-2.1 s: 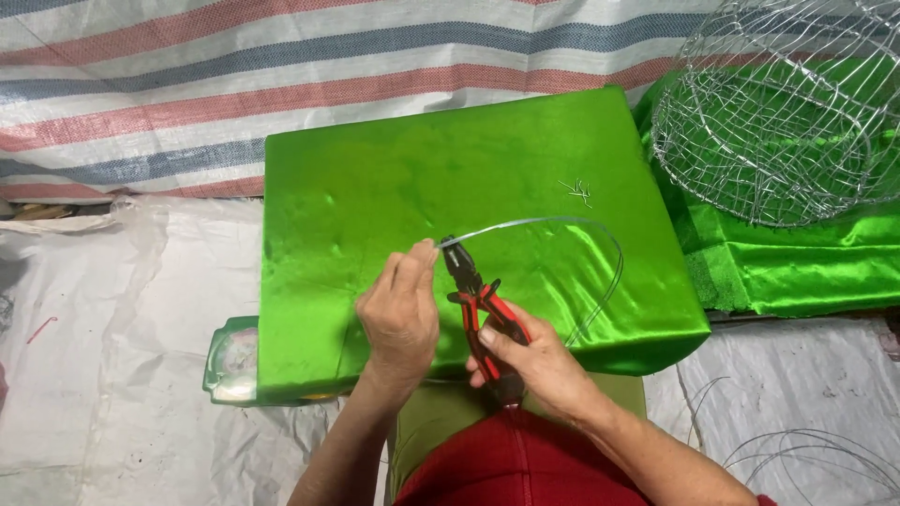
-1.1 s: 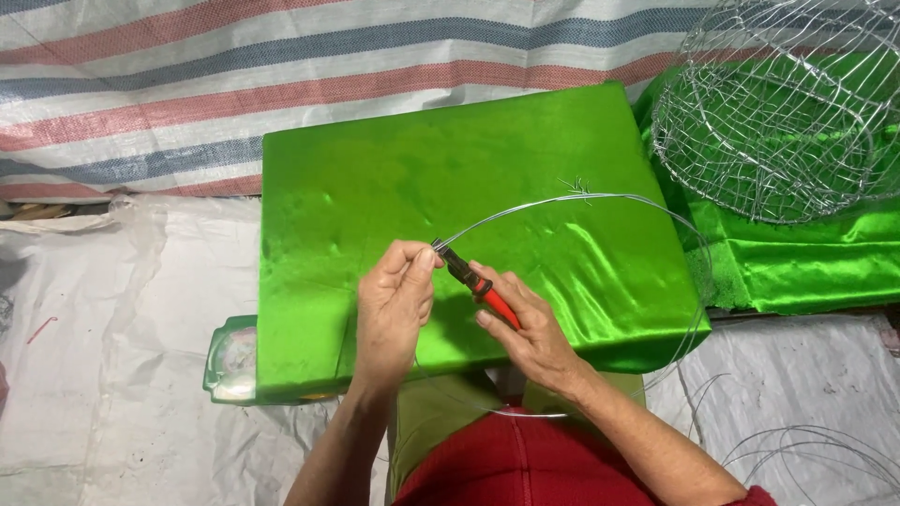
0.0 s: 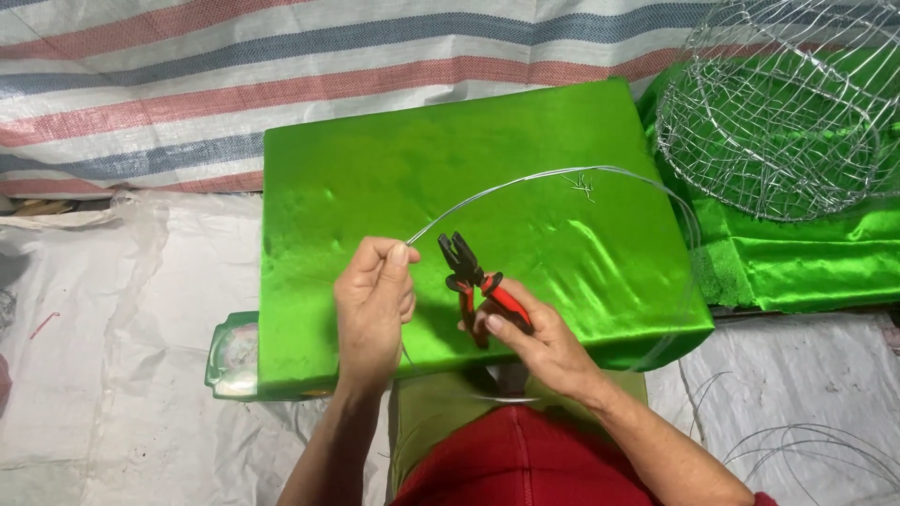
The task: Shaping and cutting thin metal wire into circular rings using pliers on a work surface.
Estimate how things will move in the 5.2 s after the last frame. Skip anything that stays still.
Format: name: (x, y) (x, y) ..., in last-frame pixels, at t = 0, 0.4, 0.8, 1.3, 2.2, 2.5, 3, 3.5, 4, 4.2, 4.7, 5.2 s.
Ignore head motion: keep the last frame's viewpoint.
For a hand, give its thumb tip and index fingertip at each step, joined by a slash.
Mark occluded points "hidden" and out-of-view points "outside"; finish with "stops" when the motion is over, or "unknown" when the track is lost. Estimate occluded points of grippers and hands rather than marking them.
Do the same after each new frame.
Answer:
red and black pliers: (477, 285) (462, 286) (469, 288) (476, 284) (473, 281) (474, 279) (477, 280) (468, 285) (472, 288) (481, 285) (495, 288) (511, 301)
thin metal wire ring: (548, 281) (566, 295) (560, 300) (567, 274) (556, 236) (547, 245) (551, 255) (533, 253) (525, 246) (522, 240) (522, 224) (446, 200)
left hand: (392, 253)/(416, 259) (410, 256)/(430, 268) (416, 257)/(432, 265) (422, 246)/(439, 257) (415, 243)/(439, 249) (430, 246)/(449, 254) (434, 250)/(456, 258) (424, 258)/(439, 270) (424, 261)/(431, 261) (429, 260)/(435, 255) (395, 251)/(419, 251) (451, 274)/(457, 273)
right hand: (479, 323)/(465, 284) (469, 326)/(455, 282) (474, 318)/(459, 277) (481, 322)/(470, 269) (472, 323)/(461, 265) (473, 315)/(466, 258) (473, 323)/(467, 270) (475, 327)/(465, 274) (476, 322)/(464, 280) (483, 317)/(471, 283) (502, 326)/(481, 280) (520, 337)/(503, 289)

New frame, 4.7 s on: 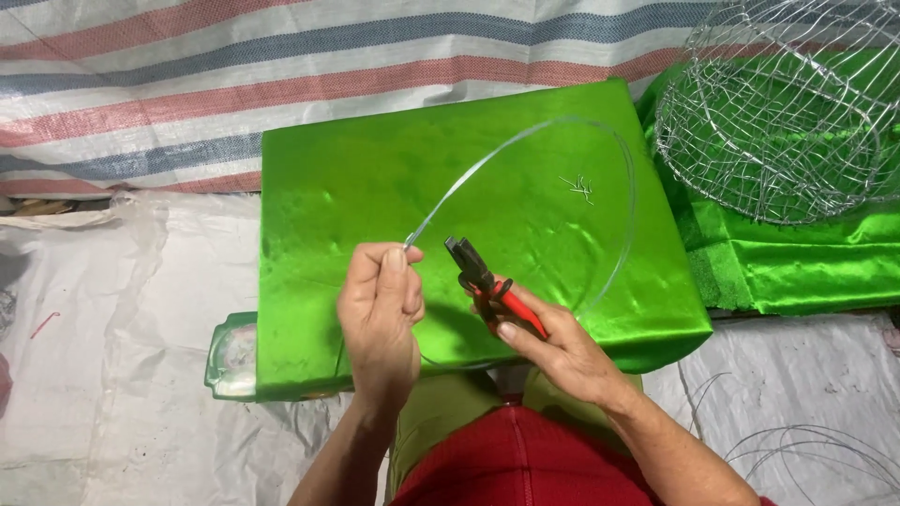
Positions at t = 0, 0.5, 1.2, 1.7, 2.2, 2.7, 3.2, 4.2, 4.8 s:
red and black pliers: (494, 292) (510, 306) (593, 335) (580, 331) (576, 348) (558, 333) (505, 319) (569, 243) (526, 262)
thin metal wire ring: (520, 229) (445, 203) (488, 233) (475, 234) (482, 228) (476, 224) (473, 218) (434, 196) (427, 200)
left hand: (393, 256)/(417, 256) (450, 278)/(455, 276) (546, 322)/(545, 332) (533, 320)/(535, 329) (520, 324)/(521, 340) (509, 325)/(513, 345) (458, 317)/(464, 337) (485, 242)/(497, 238) (455, 277)/(454, 253)
right hand: (500, 330)/(479, 284) (519, 341)/(502, 293) (605, 364)/(591, 326) (597, 359)/(577, 322) (585, 376)/(564, 335) (566, 362)/(545, 326) (510, 341)/(485, 315) (517, 297)/(541, 246) (497, 290)/(509, 255)

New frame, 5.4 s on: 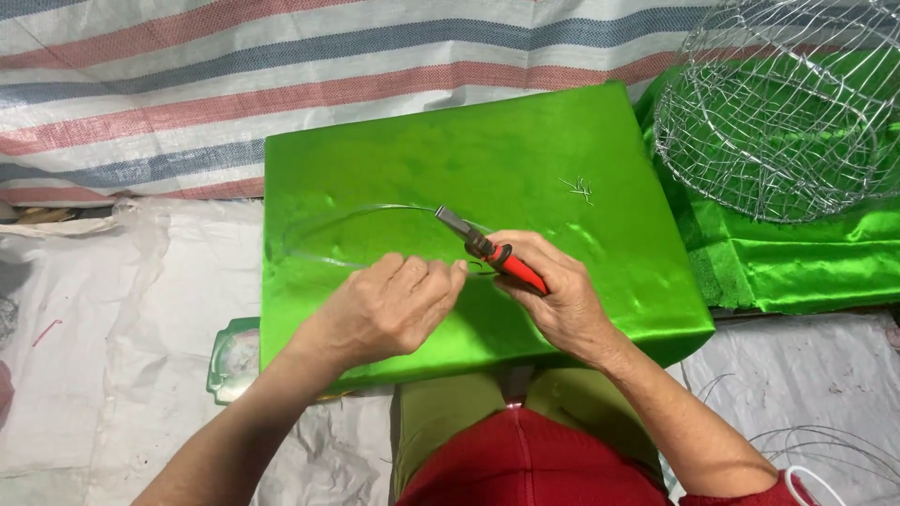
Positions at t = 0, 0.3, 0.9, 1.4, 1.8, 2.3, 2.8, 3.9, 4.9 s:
red and black pliers: (495, 254) (548, 219) (547, 241) (547, 247) (547, 247) (547, 247) (547, 247) (548, 306) (531, 319)
thin metal wire ring: (387, 242) (400, 246) (404, 252) (407, 252) (413, 246) (414, 243) (420, 258) (432, 243) (442, 230)
left hand: (456, 290)/(459, 274) (415, 284)/(425, 272) (427, 290)/(432, 283) (436, 296)/(440, 283) (438, 292)/(441, 280) (433, 296)/(444, 284) (446, 301)/(456, 296) (450, 306)/(457, 306) (455, 300)/(464, 309)
right hand: (488, 277)/(485, 251) (548, 250)/(559, 223) (513, 263)/(517, 242) (463, 268)/(457, 260) (467, 270)/(463, 267) (486, 278)/(483, 255) (474, 294)/(460, 292) (548, 338)/(543, 330) (540, 345)/(526, 314)

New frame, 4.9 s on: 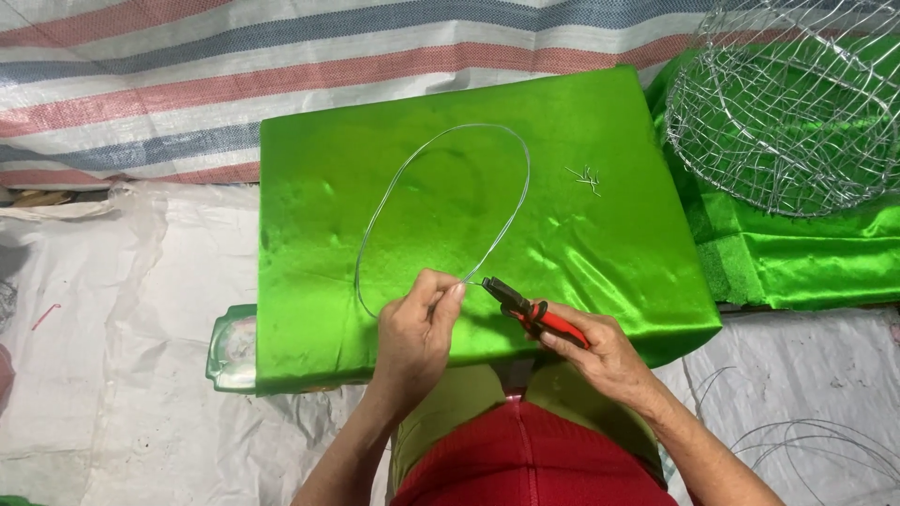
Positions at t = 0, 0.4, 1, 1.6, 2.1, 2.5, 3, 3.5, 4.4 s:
red and black pliers: (533, 313) (546, 313) (526, 308) (548, 307) (512, 310) (526, 300) (545, 291) (551, 275) (507, 291)
thin metal wire ring: (443, 221) (433, 229) (429, 222) (426, 223) (412, 208) (421, 219) (414, 247) (397, 241) (399, 229)
left hand: (455, 293)/(465, 303) (460, 292)/(469, 299) (455, 289)/(466, 299) (458, 287)/(468, 297) (465, 280)/(478, 289) (465, 277)/(473, 283) (484, 285)/(479, 298) (452, 276)/(450, 289) (432, 277)/(440, 281)
right hand: (542, 340)/(529, 308) (560, 337)/(549, 308) (543, 337)/(530, 307) (566, 332)/(553, 309) (515, 346)/(501, 312) (545, 333)/(537, 296) (620, 314)/(563, 282) (570, 310)/(547, 265) (515, 329)/(517, 311)

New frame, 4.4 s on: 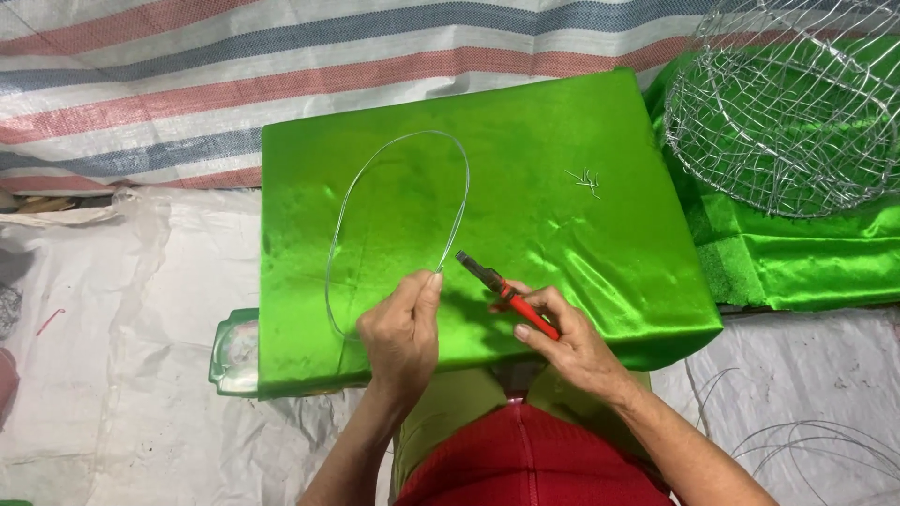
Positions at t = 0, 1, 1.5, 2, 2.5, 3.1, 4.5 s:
red and black pliers: (506, 294) (501, 296) (501, 295) (509, 303) (526, 297) (516, 303) (502, 305)
thin metal wire ring: (398, 233) (413, 226) (424, 226) (420, 238) (421, 231) (426, 241) (410, 239)
left hand: (432, 281)/(440, 285) (441, 285)/(450, 289) (445, 285)/(457, 284) (450, 293)/(455, 303) (447, 288)/(452, 291) (455, 300)/(456, 313) (447, 298)/(457, 304)
right hand: (514, 332)/(517, 314) (516, 331)/(515, 316) (516, 334)/(513, 315) (520, 343)/(518, 322) (536, 331)/(541, 313) (533, 333)/(539, 312) (512, 331)/(502, 320)

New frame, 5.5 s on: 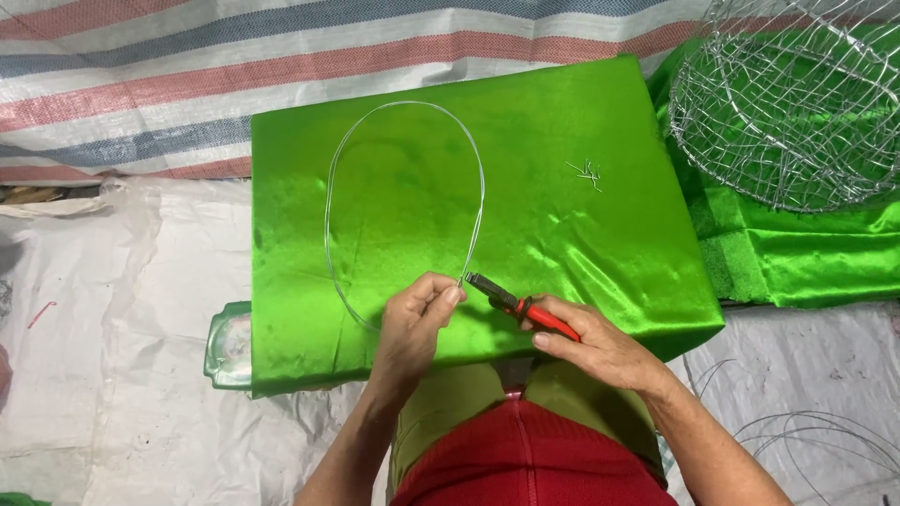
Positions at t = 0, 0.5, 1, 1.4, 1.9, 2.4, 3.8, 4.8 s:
red and black pliers: (522, 308) (516, 302) (521, 296) (524, 299) (546, 283) (498, 279) (490, 289) (499, 287)
thin metal wire ring: (405, 215) (406, 217) (408, 223) (407, 235) (398, 228) (525, 273) (505, 220) (541, 290)
left hand: (453, 291)/(466, 300) (449, 286)/(464, 297) (449, 291)/(466, 301) (457, 293)/(465, 297) (423, 278)/(433, 289) (423, 284)/(438, 307) (406, 267)/(403, 259) (445, 266)/(439, 271)
right hand: (532, 336)/(525, 329) (532, 335)/(529, 315) (540, 330)/(543, 315) (549, 328)/(560, 325) (554, 319)/(561, 322) (503, 315)/(499, 305) (499, 324)/(482, 315) (501, 324)/(486, 306)

